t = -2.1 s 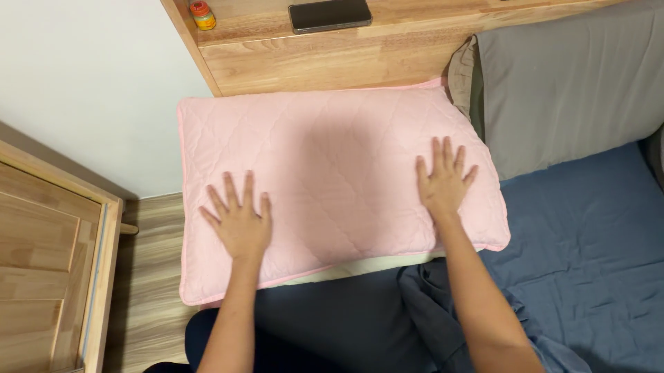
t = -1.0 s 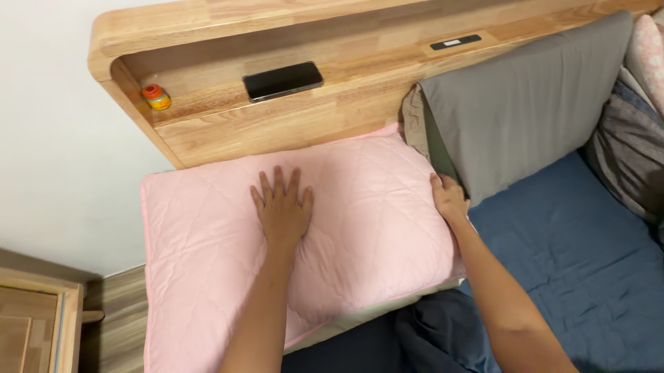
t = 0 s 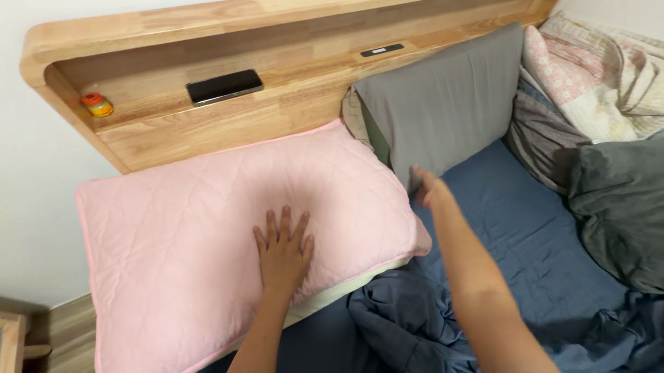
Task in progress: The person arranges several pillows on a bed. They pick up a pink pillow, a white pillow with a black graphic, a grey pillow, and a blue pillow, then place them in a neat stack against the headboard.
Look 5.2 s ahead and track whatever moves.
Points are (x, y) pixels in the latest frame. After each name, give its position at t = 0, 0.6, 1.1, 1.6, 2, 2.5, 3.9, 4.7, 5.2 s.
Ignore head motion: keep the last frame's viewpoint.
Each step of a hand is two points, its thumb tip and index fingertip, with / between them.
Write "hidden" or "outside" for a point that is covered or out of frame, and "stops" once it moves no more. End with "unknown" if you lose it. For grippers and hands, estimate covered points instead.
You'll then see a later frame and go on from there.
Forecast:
grey and blue pillow: (441, 106) (442, 102) (360, 271) (378, 253) (379, 248) (318, 188) (268, 235) (246, 233) (249, 236)
left hand: (310, 240)/(305, 214) (309, 235)/(305, 211) (253, 222)/(256, 204) (312, 221)/(275, 180) (274, 231)/(252, 228) (40, 252)/(57, 239) (74, 269)/(56, 282) (55, 329)/(64, 329) (25, 180)/(35, 207)
right hand: (407, 153)/(403, 177) (457, 136)/(454, 136) (344, 372)/(323, 369) (432, 229)/(442, 208) (497, 227)/(500, 251) (528, 118)/(511, 114) (321, 142)/(343, 115) (373, 144)/(384, 155) (323, 91)/(327, 105)

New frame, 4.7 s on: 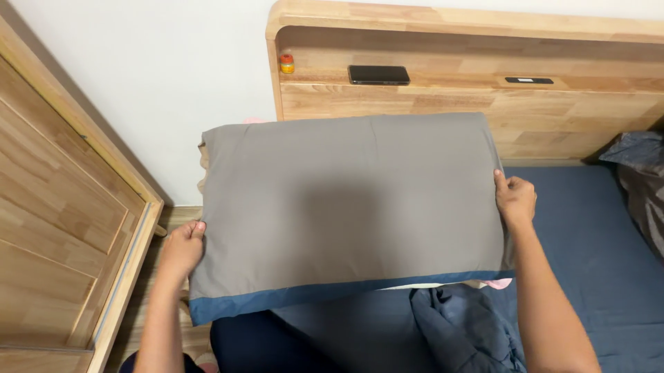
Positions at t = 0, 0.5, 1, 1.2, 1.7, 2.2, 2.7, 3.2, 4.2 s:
grey and blue pillow: (351, 207) (346, 214) (366, 195) (364, 190) (354, 198) (361, 182) stops
left hand: (199, 220)/(201, 224) (219, 107)/(213, 129) (229, 82)/(215, 88) (318, 124)/(307, 102) (228, 185)/(225, 173) (289, 278)/(307, 239) (239, 230)/(219, 211) (187, 243)/(194, 247) (203, 271)/(199, 254)
right hand: (493, 172)/(499, 188) (460, 108)/(456, 121) (524, 91)/(529, 100) (449, 101)/(458, 90) (481, 159)/(491, 151) (454, 253)/(471, 225) (496, 221)/(512, 208) (516, 227)/(512, 242) (311, 228)/(315, 230)

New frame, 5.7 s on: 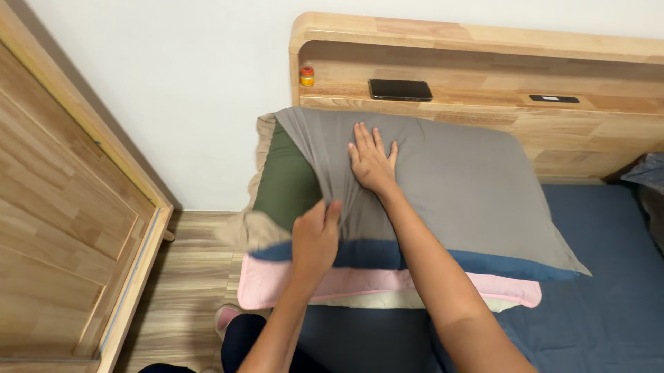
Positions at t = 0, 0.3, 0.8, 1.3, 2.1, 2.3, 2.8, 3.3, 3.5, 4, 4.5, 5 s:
grey and blue pillow: (399, 192) (399, 207) (397, 204) (403, 206) (397, 208) (397, 210) (405, 207) (391, 201) (394, 198) (389, 196) (389, 193) (388, 207)
left hand: (333, 203)/(325, 215) (274, 265)/(275, 267) (277, 268)/(294, 262) (284, 278)/(292, 246) (268, 293)/(273, 231) (289, 286)/(287, 239) (364, 210)/(361, 190) (233, 234)/(244, 218) (360, 253)/(350, 225) (393, 278)/(394, 275) (267, 218)/(242, 217) (231, 258)/(234, 268)
right hand: (352, 146)/(359, 125) (341, 149)/(351, 125) (342, 264)/(339, 260) (299, 297)/(298, 264) (278, 308)/(280, 303) (278, 311)/(283, 311) (268, 302)/(281, 301) (493, 272)/(479, 271) (436, 268)/(423, 273) (400, 221)/(384, 220) (540, 257)/(519, 255) (584, 255)/(576, 258)

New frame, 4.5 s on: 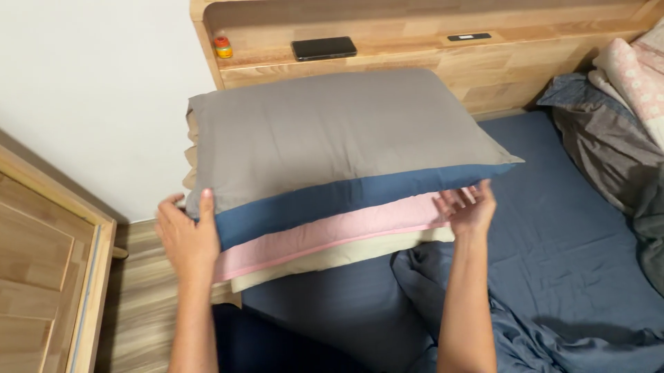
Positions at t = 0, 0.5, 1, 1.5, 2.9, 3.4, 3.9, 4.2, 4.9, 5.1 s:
grey and blue pillow: (332, 147) (334, 163) (332, 162) (332, 168) (329, 166) (331, 173) (328, 171) (322, 170) (328, 170) (328, 172)
left hand: (213, 195)/(186, 200) (188, 247)/(194, 257) (196, 257)/(199, 262) (207, 266)/(205, 253) (325, 229)/(322, 205) (292, 253)/(290, 228) (353, 89)/(352, 60) (342, 186)/(338, 160) (332, 97)/(330, 73) (340, 96)/(337, 74)
right hand: (477, 180)/(461, 184) (511, 171)/(506, 174) (490, 153)/(504, 145) (443, 99)/(449, 121) (470, 94)/(492, 61) (338, 115)/(356, 99) (332, 202)/(343, 173) (348, 171)/(351, 159) (320, 161)/(333, 132) (319, 219)/(331, 185)

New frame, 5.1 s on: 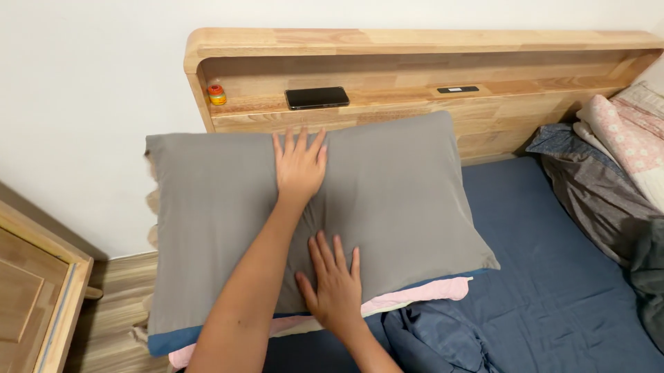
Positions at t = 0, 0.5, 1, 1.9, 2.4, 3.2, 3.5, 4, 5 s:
grey and blue pillow: (311, 223) (317, 220) (317, 220) (317, 220) (319, 211) (323, 212) (318, 205) (314, 199) (314, 199)
left hand: (325, 145)/(323, 122) (332, 278)/(333, 250) (289, 303)/(281, 277) (230, 252)/(195, 233) (324, 133)/(319, 123) (201, 177)/(180, 171) (170, 213)/(164, 209) (298, 226)/(285, 198) (285, 208)/(270, 181)
right hand: (299, 276)/(313, 239) (313, 131)/(321, 121) (361, 249)/(378, 220) (361, 232)/(368, 225) (308, 165)/(311, 137) (439, 167)/(434, 179) (460, 203)/(475, 195) (377, 214)/(388, 187) (373, 185)/(387, 161)

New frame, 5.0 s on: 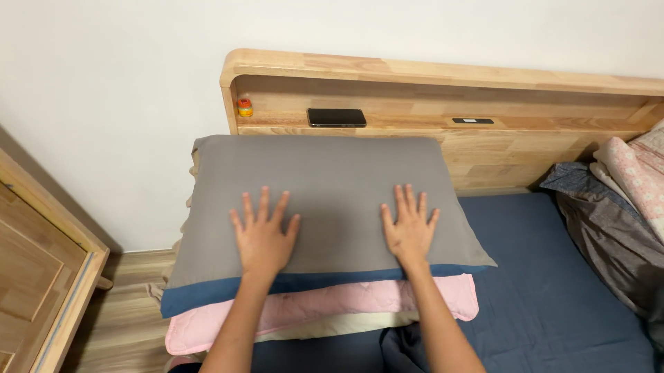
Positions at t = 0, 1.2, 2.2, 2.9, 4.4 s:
grey and blue pillow: (324, 212) (324, 213) (329, 227) (320, 228) (322, 211)
left hand: (295, 220)/(284, 193) (261, 173)/(243, 155) (288, 152)/(278, 146) (217, 188)/(195, 178) (356, 261)/(353, 228)
right hand: (382, 207)/(398, 185) (422, 178)/(440, 170) (384, 154)/(396, 147) (447, 194)/(450, 198) (347, 246)/(351, 215)

